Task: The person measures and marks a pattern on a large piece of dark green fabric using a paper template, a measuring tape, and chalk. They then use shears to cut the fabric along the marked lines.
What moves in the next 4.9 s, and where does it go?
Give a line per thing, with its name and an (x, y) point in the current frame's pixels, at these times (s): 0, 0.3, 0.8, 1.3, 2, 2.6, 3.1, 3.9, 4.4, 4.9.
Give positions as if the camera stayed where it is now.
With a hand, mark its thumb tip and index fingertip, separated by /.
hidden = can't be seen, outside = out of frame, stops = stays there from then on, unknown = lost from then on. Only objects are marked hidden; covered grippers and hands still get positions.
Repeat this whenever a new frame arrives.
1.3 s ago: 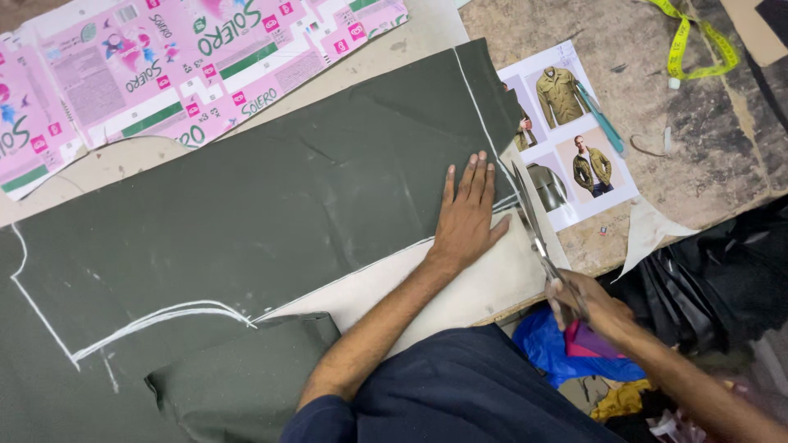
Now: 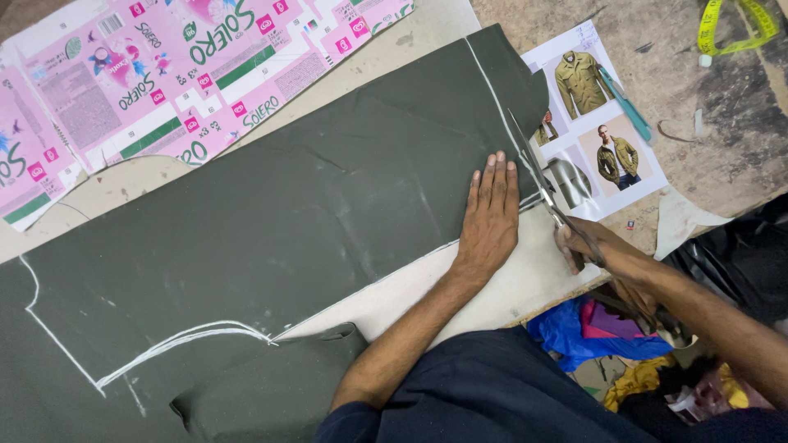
large metal tailor's shears: (549, 201) (546, 203) (572, 237) (546, 198) (541, 186) (524, 142) (527, 149) (511, 104) (499, 85) (492, 66)
right hand: (559, 233)/(566, 253) (550, 240)/(563, 256) (597, 266)/(588, 299) (555, 226)/(558, 251) (539, 212)/(553, 232) (533, 160)/(539, 193) (528, 172)/(532, 192) (515, 117)/(511, 137) (501, 109)/(517, 135) (490, 79)/(496, 115)

